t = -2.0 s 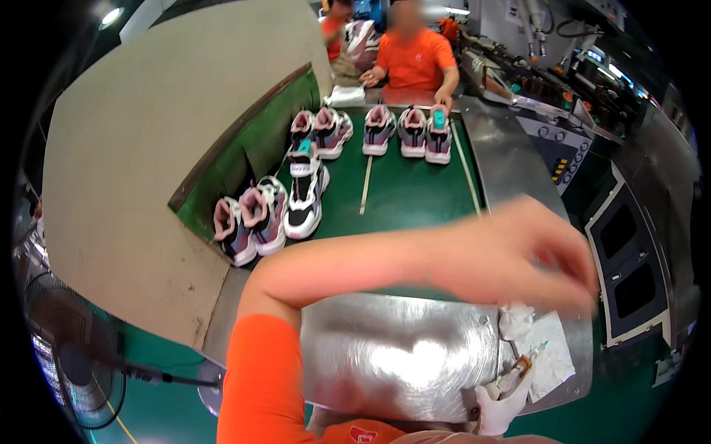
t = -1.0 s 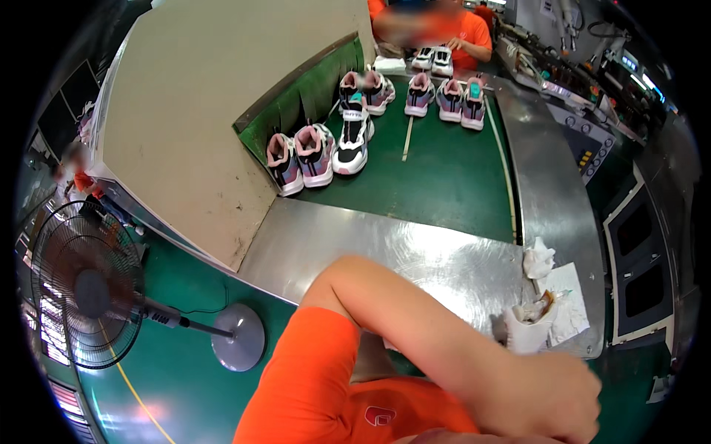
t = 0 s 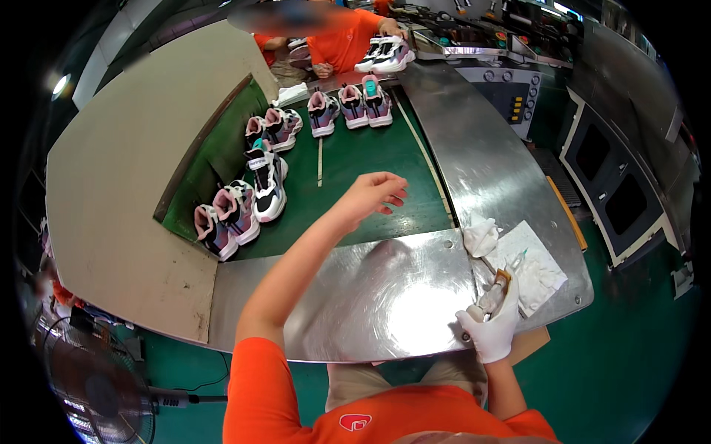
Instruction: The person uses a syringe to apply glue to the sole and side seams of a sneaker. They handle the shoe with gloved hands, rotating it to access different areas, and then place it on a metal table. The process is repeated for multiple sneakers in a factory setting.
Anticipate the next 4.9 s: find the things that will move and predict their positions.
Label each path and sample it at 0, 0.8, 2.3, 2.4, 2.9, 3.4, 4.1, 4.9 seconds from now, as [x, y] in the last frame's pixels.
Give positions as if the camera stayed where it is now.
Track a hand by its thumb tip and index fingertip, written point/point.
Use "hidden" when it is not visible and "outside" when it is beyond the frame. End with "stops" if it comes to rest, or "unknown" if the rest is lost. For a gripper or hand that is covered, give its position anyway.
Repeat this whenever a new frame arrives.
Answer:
glue syringe with green tip: [499, 287] [508, 306] [510, 314] [509, 312] [503, 288] [489, 272] [519, 302] [494, 345]
white, black and pink sneaker: [392, 57] [392, 57] [392, 57] [392, 57] [521, 170] [398, 194] [374, 331] [372, 335]
left hand: [403, 180]/[405, 187] [453, 97]/[425, 82] [447, 157]/[452, 137] [452, 129]/[468, 113] [510, 135]/[529, 143] [358, 230]/[383, 182] [337, 376]/[348, 354] [334, 371]/[335, 346]
right hand: [458, 315]/[502, 274] [503, 301]/[483, 316] [496, 320]/[483, 320] [490, 319]/[482, 318] [447, 327]/[492, 287] [443, 313]/[484, 263] [498, 358]/[523, 287] [539, 371]/[486, 341]

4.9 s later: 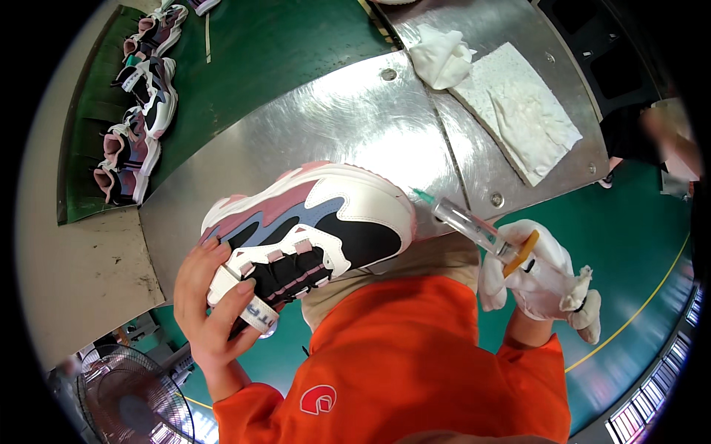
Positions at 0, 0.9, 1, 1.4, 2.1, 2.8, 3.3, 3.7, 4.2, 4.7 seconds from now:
glue syringe with green tip: [489, 239] [472, 248] [473, 248] [471, 251] [496, 262] [436, 135] [452, 148] [436, 155] [434, 152] [496, 123]
right hand: [560, 302]/[474, 226] [531, 290]/[470, 243] [528, 289]/[470, 245] [510, 279]/[469, 255] [550, 279]/[504, 263] [432, 225]/[409, 180] [437, 240]/[411, 194] [437, 227]/[406, 195] [437, 237]/[404, 199] [456, 291]/[466, 148]

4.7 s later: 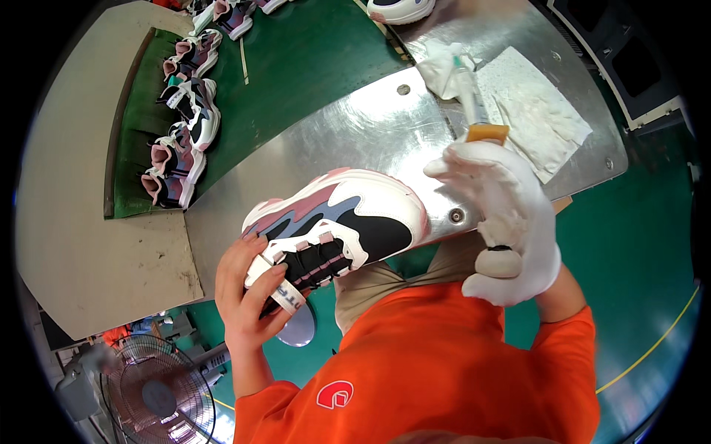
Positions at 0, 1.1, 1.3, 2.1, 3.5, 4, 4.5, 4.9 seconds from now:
glue syringe with green tip: [479, 120] [518, 120] [507, 111] [529, 133] [513, 135] [521, 132] [504, 130] [510, 120]
white, black and pink sneaker: [330, 231] [325, 236] [324, 241] [332, 232] [329, 233] [272, 184] [225, 80] [221, 91]
left hand: [300, 292]/[279, 267] [304, 294]/[277, 278] [308, 295]/[281, 287] [307, 293]/[281, 273] [315, 291]/[295, 275] [268, 225]/[228, 192] [230, 74]/[203, 56] [315, 10]/[298, 11]
right hand: [457, 279]/[452, 145] [461, 191]/[475, 133] [447, 187]/[464, 118] [478, 204]/[495, 136] [453, 185]/[481, 129] [458, 187]/[497, 124] [454, 195]/[510, 109] [455, 191]/[498, 116]

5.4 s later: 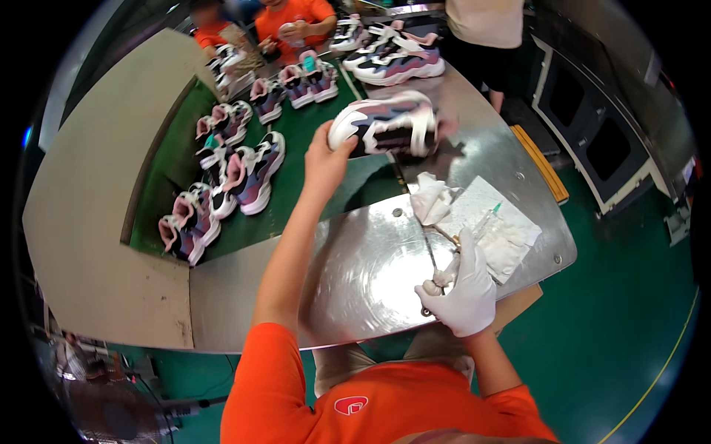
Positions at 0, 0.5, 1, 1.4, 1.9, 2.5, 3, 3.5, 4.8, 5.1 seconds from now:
glue syringe with green tip: [469, 238] [467, 242] [471, 242] [472, 243] [471, 242] [472, 243] [471, 245] [468, 243] [478, 261] [437, 284]
white, black and pink sneaker: [389, 125] [214, 286] [265, 314] [274, 310] [261, 311] [278, 311] [261, 320] [261, 326] [273, 304] [271, 305]
left hand: [351, 139]/[336, 124] [218, 248]/[198, 220] [231, 262]/[236, 242] [229, 260]/[236, 241] [234, 261]/[237, 241] [246, 252]/[256, 237] [261, 259]/[250, 230] [267, 247]/[256, 218] [264, 249]/[268, 225] [264, 249]/[266, 227]
right hand: [424, 287]/[465, 231] [434, 276]/[474, 220] [436, 275]/[474, 222] [433, 277]/[476, 223] [438, 275]/[477, 221] [440, 276]/[476, 221] [438, 276]/[475, 221] [431, 279]/[472, 221] [460, 306]/[488, 245] [462, 314]/[439, 269]

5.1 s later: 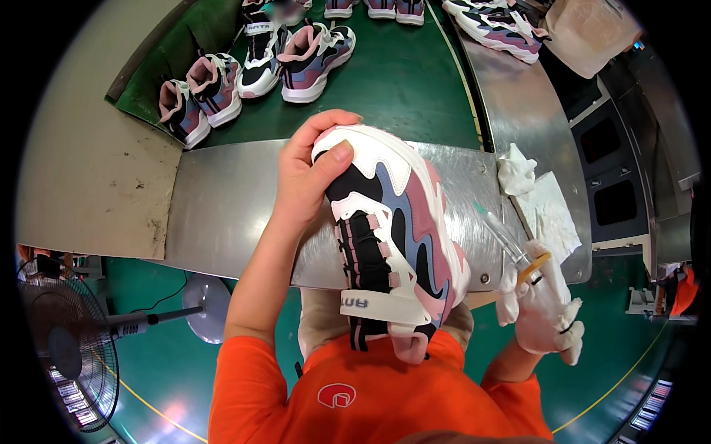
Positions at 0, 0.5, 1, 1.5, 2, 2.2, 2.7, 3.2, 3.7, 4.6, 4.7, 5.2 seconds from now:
glue syringe with green tip: [520, 258] [493, 227] [489, 226] [489, 231] [490, 231] [488, 232] [520, 207] [455, 158] [475, 146] [508, 73] [511, 73] [579, 150]
right hand: [550, 296]/[513, 243] [542, 245]/[479, 209] [530, 240]/[480, 216] [526, 219]/[487, 234] [524, 230]/[486, 240] [519, 225]/[484, 254] [548, 247]/[525, 187] [441, 251]/[418, 156] [457, 247]/[452, 178] [436, 127]/[458, 79] [433, 129]/[452, 86] [495, 195]/[539, 140]

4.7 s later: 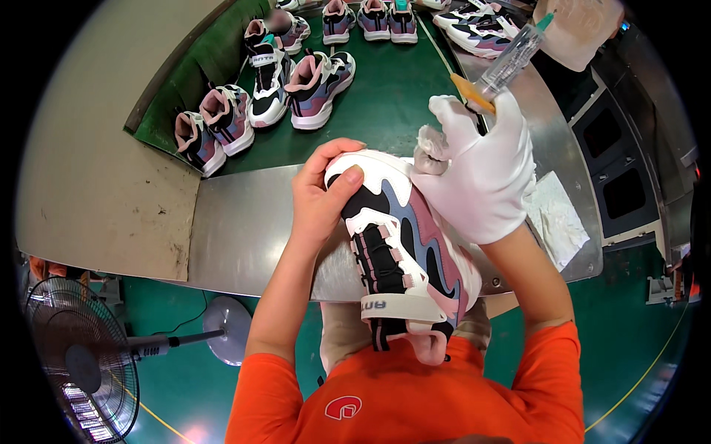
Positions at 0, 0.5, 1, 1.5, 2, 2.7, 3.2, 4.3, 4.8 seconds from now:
glue syringe with green tip: [491, 82] [566, 144] [551, 215] [558, 218] [559, 157] [551, 222] [539, 227] [535, 230] [530, 218]
white, black and pink sneaker: [402, 251] [403, 251] [402, 251] [401, 252] [405, 253] [395, 249] [362, 104] [377, 79] [363, 93]
left hand: [359, 171]/[355, 145] [357, 170]/[356, 144] [351, 167]/[352, 141] [353, 164]/[354, 137] [358, 166]/[354, 140] [345, 153]/[350, 136] [364, 40]/[348, 30] [387, 104]/[371, 62] [467, 166]/[466, 151]
right hand: [428, 144]/[439, 102] [493, 199]/[526, 141] [506, 248]/[555, 203] [516, 239]/[571, 204] [488, 196]/[561, 132] [509, 244]/[568, 204] [498, 254]/[549, 215] [502, 268]/[543, 218] [528, 258]/[529, 200]

